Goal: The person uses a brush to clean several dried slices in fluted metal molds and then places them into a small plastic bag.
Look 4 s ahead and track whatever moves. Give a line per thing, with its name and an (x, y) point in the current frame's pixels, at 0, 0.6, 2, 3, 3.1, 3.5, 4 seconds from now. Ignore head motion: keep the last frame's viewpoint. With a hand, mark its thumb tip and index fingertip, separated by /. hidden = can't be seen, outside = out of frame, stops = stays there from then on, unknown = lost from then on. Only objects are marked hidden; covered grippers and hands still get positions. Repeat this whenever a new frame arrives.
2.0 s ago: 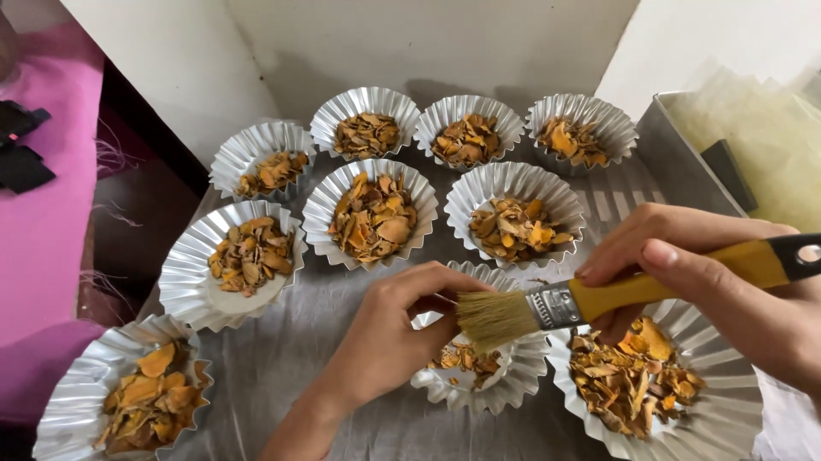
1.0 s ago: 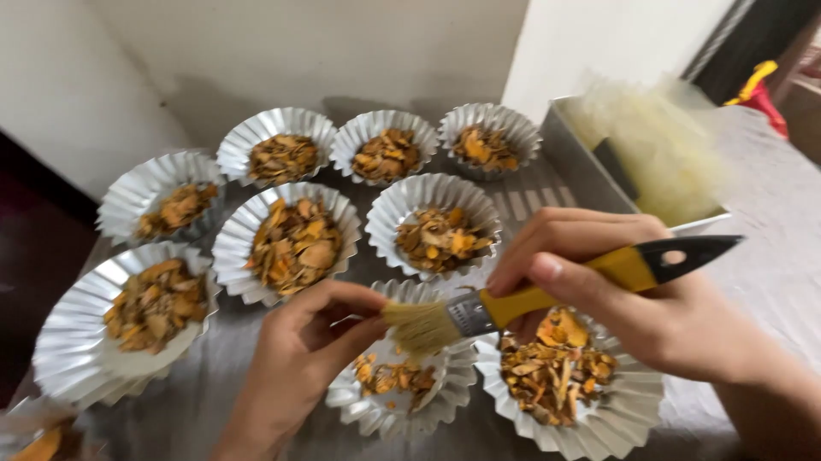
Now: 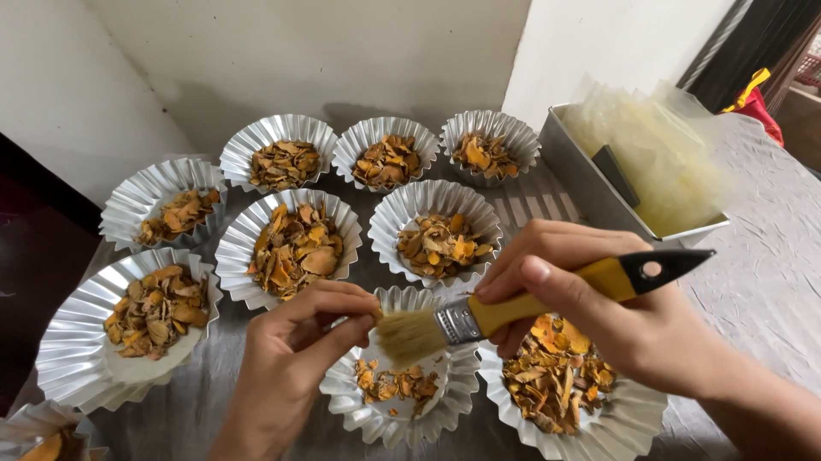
yellow-handled paintbrush: (532, 305) (537, 297) (626, 310) (556, 308) (555, 294) (551, 290) (603, 278)
small dried orange slice: hidden hidden hidden (413, 319) (412, 322) (407, 339) (457, 342)
left hand: (369, 328)/(376, 308) (374, 330)/(377, 309) (417, 364)/(432, 337) (409, 334)/(411, 315) (404, 331)/(410, 307) (406, 330)/(415, 308) (448, 342)/(447, 333)
right hand: (527, 267)/(487, 297) (534, 261)/(488, 300) (692, 257)/(615, 289) (533, 285)/(500, 309) (540, 276)/(503, 300) (552, 268)/(506, 296) (633, 249)/(582, 265)

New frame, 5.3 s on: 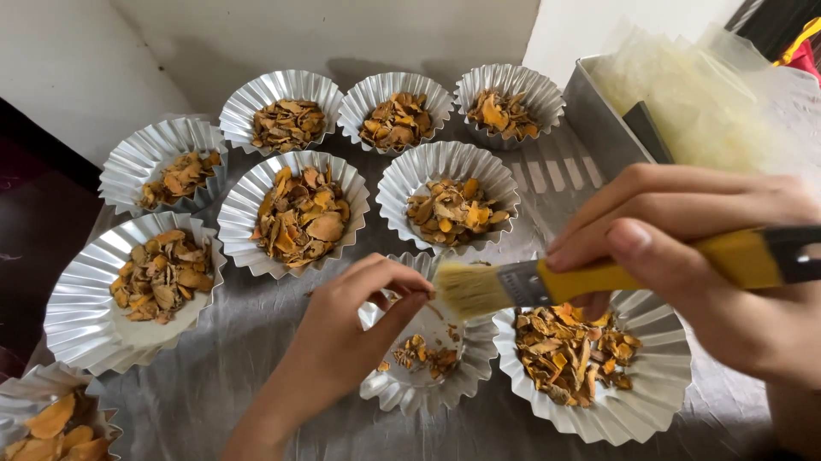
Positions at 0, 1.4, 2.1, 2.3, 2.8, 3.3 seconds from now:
yellow-handled paintbrush: (616, 271) (654, 264) (636, 265) (627, 261) (630, 272) (619, 264)
left hand: (423, 300)/(433, 294) (499, 319)/(491, 320) (436, 400)/(434, 340) (432, 387)/(440, 350) (435, 366)/(432, 376) (415, 295)/(427, 276)
right hand: (607, 224)/(551, 259) (772, 182)/(633, 239) (720, 219)/(638, 244) (735, 204)/(626, 238) (736, 197)/(628, 249) (736, 188)/(608, 249)

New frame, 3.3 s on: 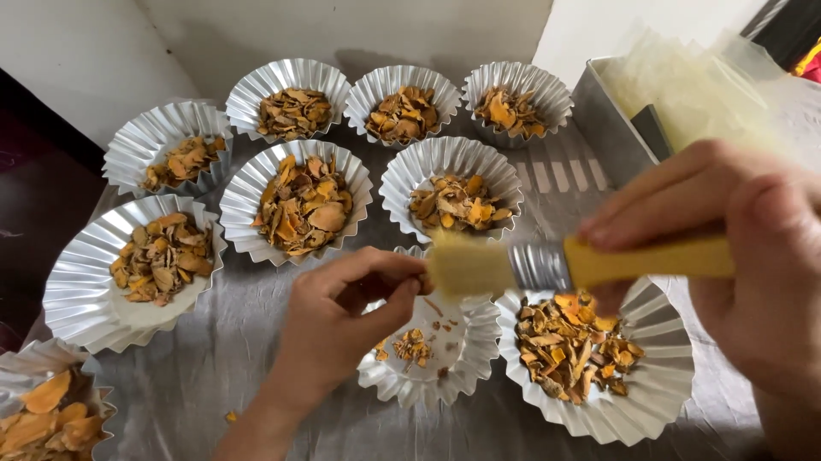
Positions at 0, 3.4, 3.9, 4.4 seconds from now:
yellow-handled paintbrush: (622, 261) (620, 273) (577, 265) (584, 268)
small dried orange slice: hidden (410, 319) (406, 285) (422, 281)
left hand: (414, 288)/(427, 269) (411, 329)/(409, 331) (414, 290)/(413, 266) (419, 296)/(416, 275)
right hand: (745, 186)/(611, 247) (663, 290)/(600, 243) (617, 223)/(544, 271) (598, 211)/(536, 258)

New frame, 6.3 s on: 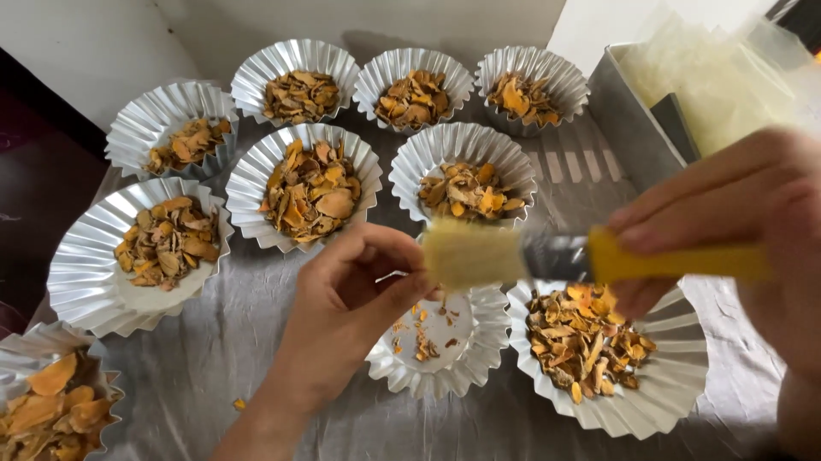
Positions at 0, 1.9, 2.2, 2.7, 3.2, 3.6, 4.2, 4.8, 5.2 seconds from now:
yellow-handled paintbrush: (639, 256) hidden (770, 298) (708, 312) (744, 294) (812, 252) outside (735, 328) (735, 328)
fluted metal mold with few dried bits: (435, 321) (435, 321) (435, 321) (419, 322) (410, 343) (418, 342) stops
left hand: (428, 283)/(419, 262) (406, 245)/(439, 228) (416, 251)/(420, 220) (407, 255)/(398, 255) (398, 273)/(393, 272) (494, 321)/(488, 316) (507, 390)/(521, 399) (514, 384)/(520, 393) (541, 379)/(517, 391)

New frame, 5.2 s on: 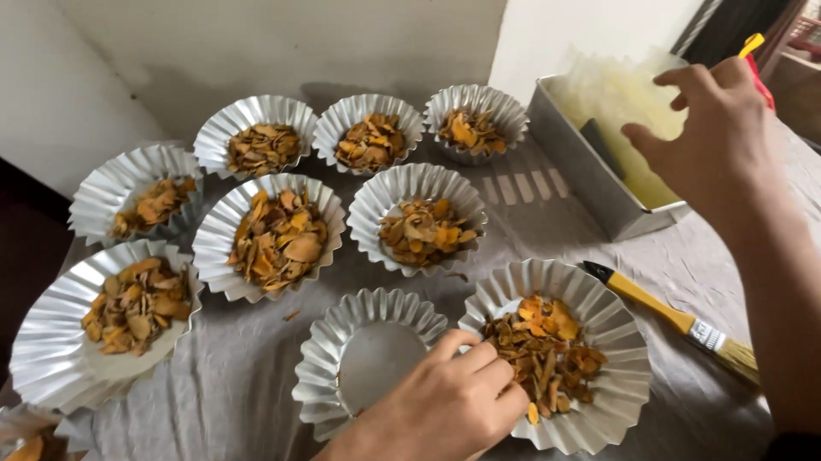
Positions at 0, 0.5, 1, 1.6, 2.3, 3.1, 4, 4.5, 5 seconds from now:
small clear plastic bag: hidden (693, 91) (736, 78) (458, 255) (436, 322) (444, 328) (466, 322) (512, 208) (502, 213)
left hand: (515, 395)/(494, 409) (523, 377)/(493, 384) (506, 358)/(490, 356) (420, 267)/(423, 257) (445, 310)/(452, 308) (434, 286)/(449, 277) (460, 322)/(474, 295) (402, 260)/(403, 226) (393, 257)/(385, 242)
right hand: (629, 130)/(663, 81) (702, 88)/(720, 93) (819, 51)/(813, 62) (501, 348)/(468, 319) (512, 298)/(515, 218) (501, 299)/(507, 257) (506, 317)/(492, 305) (608, 198)/(600, 195) (597, 207)/(588, 206)

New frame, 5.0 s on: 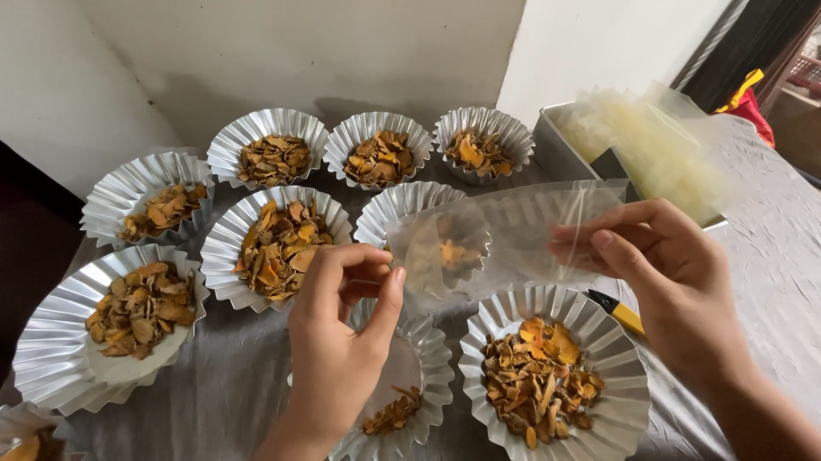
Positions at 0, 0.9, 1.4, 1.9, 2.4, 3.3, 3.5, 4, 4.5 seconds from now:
small clear plastic bag: (507, 239) (510, 243) (505, 253) (491, 254) (502, 271) (496, 276) (503, 323) (508, 261) (518, 272)
left hand: (398, 278)/(390, 263) (403, 280)/(400, 266) (414, 288)/(397, 258) (397, 278)/(398, 272) (396, 294)/(404, 298) (418, 305)/(399, 303) (432, 306)/(410, 306) (412, 294)/(401, 296) (411, 324)/(384, 335)
right hand: (601, 238)/(592, 236) (601, 249)/(596, 253) (596, 253)/(581, 253) (566, 295)/(536, 264) (582, 306)/(564, 306) (589, 305)/(550, 298) (571, 355)/(526, 349) (596, 281)/(552, 272) (613, 314)/(558, 305)

